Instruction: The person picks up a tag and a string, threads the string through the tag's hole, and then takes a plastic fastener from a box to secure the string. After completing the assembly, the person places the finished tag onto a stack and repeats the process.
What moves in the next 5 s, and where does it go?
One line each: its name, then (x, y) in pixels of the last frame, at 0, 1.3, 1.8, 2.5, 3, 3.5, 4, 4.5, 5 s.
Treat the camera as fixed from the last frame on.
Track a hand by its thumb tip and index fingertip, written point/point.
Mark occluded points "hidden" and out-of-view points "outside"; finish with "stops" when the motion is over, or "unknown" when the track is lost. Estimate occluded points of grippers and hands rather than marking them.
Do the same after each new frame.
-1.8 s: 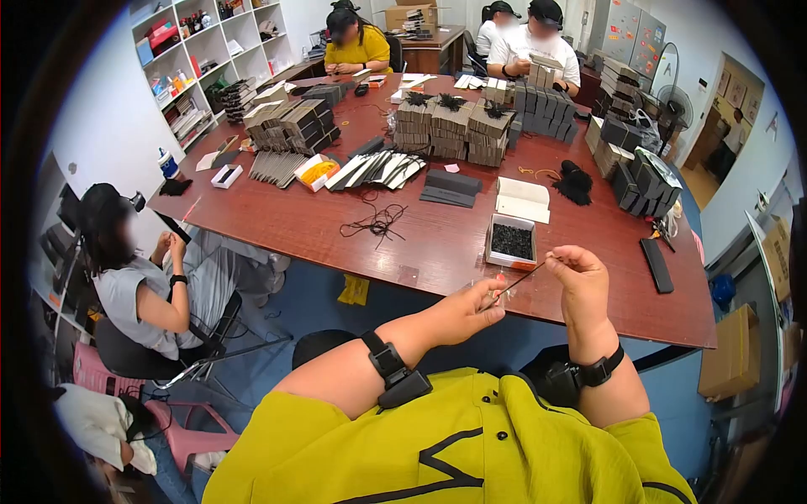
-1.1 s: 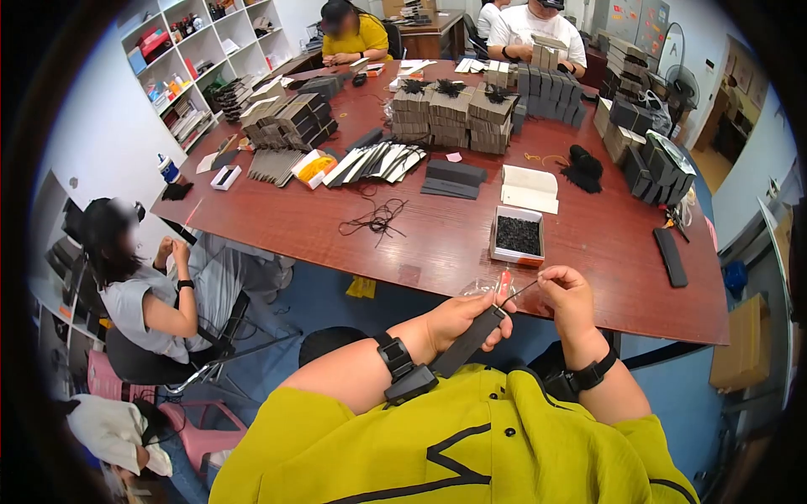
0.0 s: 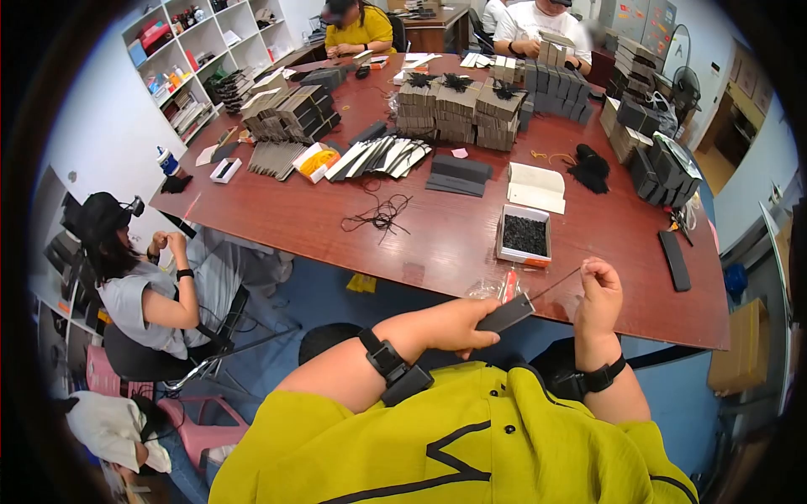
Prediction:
black paper tag: hidden (460, 190) (465, 183) (447, 236) (449, 237) (493, 332) (488, 346) hidden hidden
cream paper tag: hidden hidden hidden hidden (572, 188) (538, 324) (526, 336) (500, 343) (487, 332)
left hand: (499, 338)/(500, 323) (442, 198)/(441, 182) (447, 195)/(444, 176) (430, 244)/(428, 233) (425, 237)/(423, 234) (496, 332)/(488, 325) (496, 338)/(489, 327) (484, 327)/(475, 319) (490, 317)/(476, 318)
right hand: (581, 268)/(584, 267) (568, 287)/(570, 284) (569, 288)/(570, 285) (552, 215)/(560, 206) (576, 218)/(575, 216) (539, 338)/(539, 334) (526, 352)/(528, 347) (503, 355)/(509, 358) (520, 334)/(530, 340)

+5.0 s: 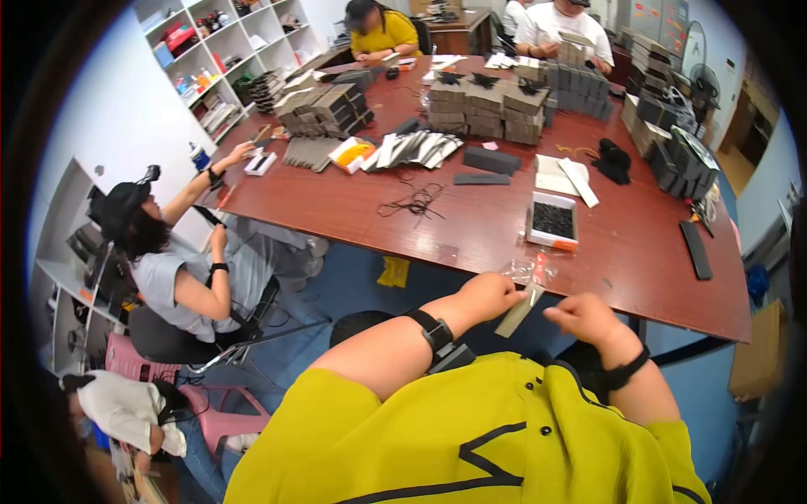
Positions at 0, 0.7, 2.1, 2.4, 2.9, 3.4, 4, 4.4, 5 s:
cream paper tag: (518, 311) (535, 295) stops
black string: hidden (408, 185) (518, 219) (507, 227) hidden hidden hidden hidden hidden
small black plastic fastener: hidden hidden hidden hidden (558, 211) (555, 227) (551, 232) stops
left hand: (521, 295)/(508, 298) (406, 139)/(403, 142) (517, 198)/(518, 203) (493, 213)/(491, 215) (518, 235)/(515, 230) (549, 228)/(541, 220) (548, 235)/(540, 222) unknown
right hand: (550, 311)/(559, 319) (603, 265)/(600, 274) (558, 230)/(559, 224) (559, 228)/(558, 224) (562, 213)/(564, 214) (564, 225)/(562, 223) (559, 231)/(557, 228) stops

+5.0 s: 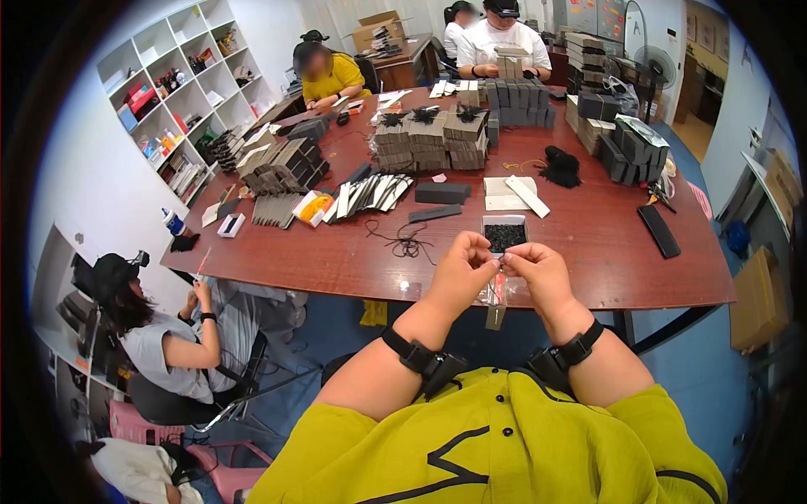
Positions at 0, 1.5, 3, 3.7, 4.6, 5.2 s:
black string: hidden (498, 256) (506, 267) (496, 274) (488, 282) (485, 283)
left hand: (497, 264)/(488, 246) (493, 259)/(499, 255) (434, 276)/(439, 269) (495, 285)/(490, 270) (476, 281)/(476, 279) (478, 282)/(480, 280)
right hand: (509, 256)/(507, 254) (504, 259)/(496, 253) (560, 236)/(559, 235) (497, 272)/(498, 273) (498, 286)/(497, 281) (490, 287)/(490, 284)

